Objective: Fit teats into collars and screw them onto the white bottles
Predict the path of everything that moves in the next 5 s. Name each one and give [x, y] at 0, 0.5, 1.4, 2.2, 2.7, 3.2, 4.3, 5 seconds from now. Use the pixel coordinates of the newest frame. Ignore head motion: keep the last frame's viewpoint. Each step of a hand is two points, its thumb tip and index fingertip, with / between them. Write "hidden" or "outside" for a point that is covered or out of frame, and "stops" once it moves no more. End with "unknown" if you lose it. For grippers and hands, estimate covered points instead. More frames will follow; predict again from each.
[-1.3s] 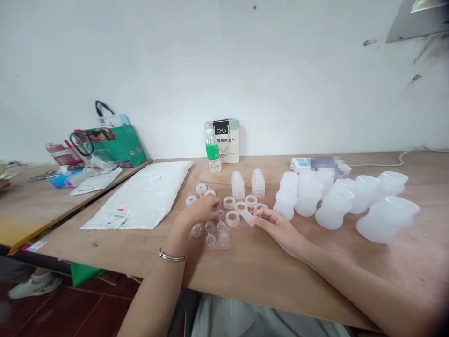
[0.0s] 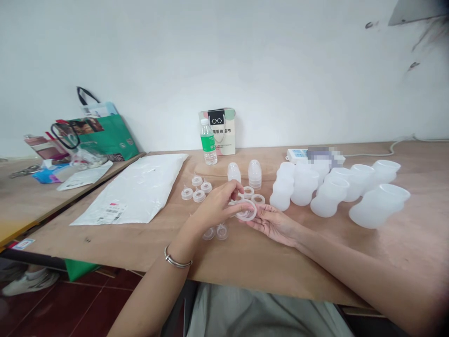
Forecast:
white bottle collar: [246, 211] [249, 213] [251, 197] [249, 195] [254, 203] [240, 195] [219, 185] [220, 185]
clear silicone teat: [244, 210] [248, 213] [251, 197] [249, 195] [254, 203] [244, 194] [218, 183] [219, 183]
white bottle collar: [229, 210] [229, 210] [229, 210] [229, 210] [229, 210] [229, 210] [229, 210] [243, 205]
left hand: [251, 206]/[243, 196] [259, 215]/[251, 204] [261, 211]/[254, 191] [260, 206]/[251, 187] [261, 214]/[255, 195] [246, 202]/[249, 190] [222, 181]/[219, 176] [219, 219]/[223, 213]
right hand: [254, 208]/[248, 207] [253, 215]/[249, 210] [255, 199]/[255, 196] [256, 203]/[258, 201] [254, 203]/[257, 202] [255, 195]/[256, 197] [240, 220]/[231, 209] [245, 207]/[251, 208]

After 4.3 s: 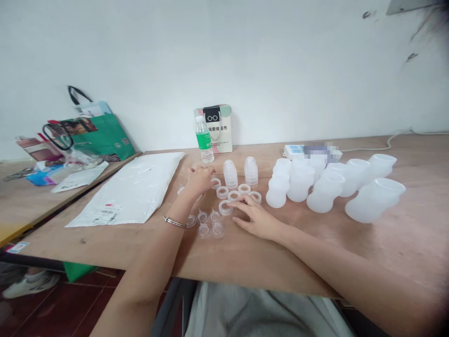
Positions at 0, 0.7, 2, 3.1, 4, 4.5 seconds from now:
white bottle collar: [225, 208] [238, 203] [244, 189] [242, 195] [244, 191] [249, 200]
clear silicone teat: [215, 216] [215, 215] [242, 190] [242, 195] [244, 191] [248, 200]
left hand: [217, 179]/[215, 175] [215, 217]/[219, 212] [244, 202]/[246, 189] [248, 207]/[249, 188] [253, 204]/[251, 183] [253, 210]/[256, 192]
right hand: [236, 218]/[227, 207] [240, 204]/[246, 206] [250, 196]/[246, 190] [250, 195]/[249, 197] [249, 201]/[249, 196] [248, 203]/[248, 199]

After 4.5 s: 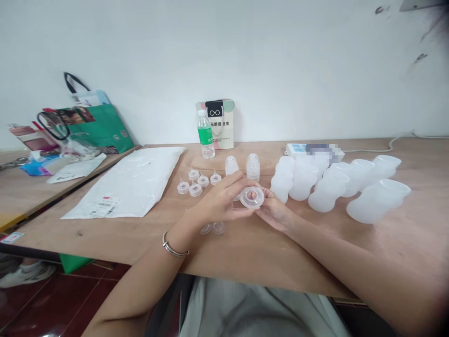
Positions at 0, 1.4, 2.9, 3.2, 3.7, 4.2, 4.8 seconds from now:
white bottle collar: [252, 197] [209, 193] hidden hidden hidden [206, 191] [206, 191]
clear silicone teat: [252, 197] [209, 192] hidden hidden hidden [206, 189] [206, 189]
white bottle collar: [235, 193] [235, 193] [244, 189] [247, 186] [247, 184] [250, 190] [247, 191]
clear silicone teat: [218, 227] [218, 227] [244, 181] [246, 184] [247, 183] [250, 190] [247, 191]
left hand: [256, 207]/[260, 189] [222, 208]/[220, 200] [243, 184]/[244, 180] [247, 193]/[249, 183] [248, 196]/[250, 184] [253, 204]/[250, 182] [252, 204]/[257, 181]
right hand: [251, 200]/[251, 196] [243, 199]/[239, 194] [253, 193]/[245, 189] [254, 192]/[251, 190] [257, 189]/[255, 185] [252, 198]/[249, 187] [254, 197]/[250, 191]

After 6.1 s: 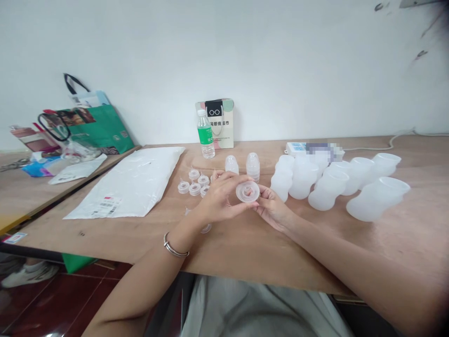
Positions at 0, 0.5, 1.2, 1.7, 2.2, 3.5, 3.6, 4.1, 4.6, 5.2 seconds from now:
white bottle collar: [248, 192] [244, 186] [219, 201] [214, 199] stops
clear silicone teat: [248, 192] [244, 186] [219, 199] [214, 196] stops
white bottle collar: hidden hidden hidden hidden [251, 197] [249, 189] [250, 189] [248, 188] [243, 185] [244, 189]
clear silicone teat: hidden hidden hidden [204, 212] [203, 210] [245, 184] [245, 185] [246, 187] [243, 185] [245, 189]
left hand: [258, 206]/[254, 182] [254, 202]/[251, 180] [219, 204]/[225, 200] [215, 199]/[215, 196] [207, 213]/[203, 208] [244, 193]/[245, 188] [244, 194]/[247, 188] [247, 201]/[254, 186] [244, 198]/[248, 185] [246, 200]/[246, 186]
right hand: [250, 198]/[254, 197] [249, 196]/[251, 195] [242, 198]/[243, 200] [246, 204]/[242, 190] [249, 205]/[245, 198] [256, 184]/[248, 179] [256, 183]/[248, 179] [256, 183]/[247, 180] [248, 193]/[242, 182] [245, 196]/[243, 193]

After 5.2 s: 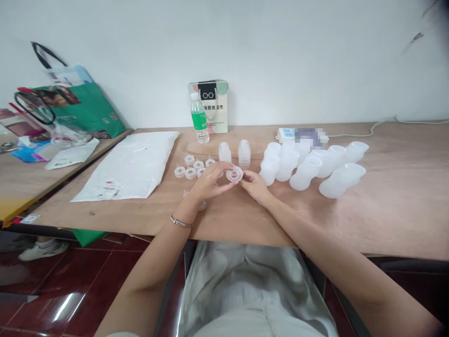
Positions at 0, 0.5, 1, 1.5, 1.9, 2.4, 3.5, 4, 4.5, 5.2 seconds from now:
white bottle collar: [234, 174] [232, 182] [230, 182] [229, 184] [223, 180] [176, 171] hidden [176, 189] stops
clear silicone teat: [234, 174] [232, 181] [230, 181] [229, 184] [224, 179] [176, 168] hidden [175, 187] stops
clear silicone teat: [187, 198] [187, 198] [187, 198] [187, 198] [187, 198] [187, 198] [181, 188] [233, 177] [235, 177] [235, 180]
left hand: [235, 183]/[236, 172] [239, 190]/[235, 176] [239, 190]/[232, 176] [237, 191]/[232, 180] [228, 185]/[226, 172] [182, 172]/[177, 165] [185, 177]/[195, 165] [231, 180]/[235, 177] [235, 185]/[238, 181] [237, 188]/[235, 170]
right hand: [235, 180]/[233, 178] [235, 184]/[235, 185] [235, 187]/[236, 189] [235, 186]/[237, 189] [235, 182]/[233, 180] [234, 185]/[232, 176] [237, 175]/[234, 177] [240, 174]/[232, 173] [241, 171]/[235, 172] [235, 184]/[233, 176]

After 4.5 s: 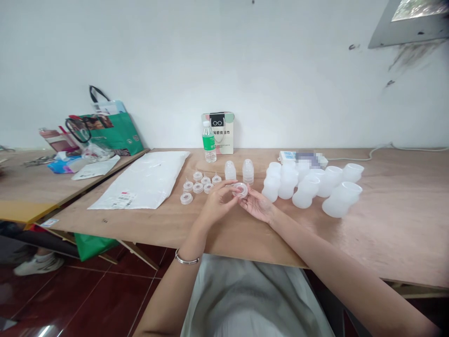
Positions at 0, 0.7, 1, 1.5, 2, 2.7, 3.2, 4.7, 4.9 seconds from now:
white bottle collar: [240, 190] [240, 193] [240, 196] [238, 192] [238, 193] [195, 194] [199, 200] stops
clear silicone teat: [240, 190] [240, 193] [240, 196] [238, 192] [238, 193] [195, 193] [199, 198] stops
white bottle collar: [223, 187] [223, 187] [223, 187] [223, 187] [223, 187] [223, 187] [223, 187] [233, 200] [235, 195]
clear silicone teat: [207, 217] [207, 217] [207, 217] [207, 217] [207, 217] [207, 217] [207, 217] [227, 202] [232, 195]
left hand: [239, 197]/[242, 193] [241, 200]/[240, 183] [243, 202]/[242, 190] [240, 197]/[239, 186] [241, 199]/[240, 188] [197, 197]/[197, 189] [197, 199]/[197, 207] [237, 206]/[227, 201] [242, 200]/[232, 193]
right hand: [245, 185]/[240, 186] [240, 197]/[238, 190] [240, 199]/[238, 195] [240, 198]/[239, 195] [240, 198]/[240, 196] [245, 187]/[242, 189] [230, 197]/[233, 203] [239, 198]/[237, 194] [242, 195]/[239, 190]

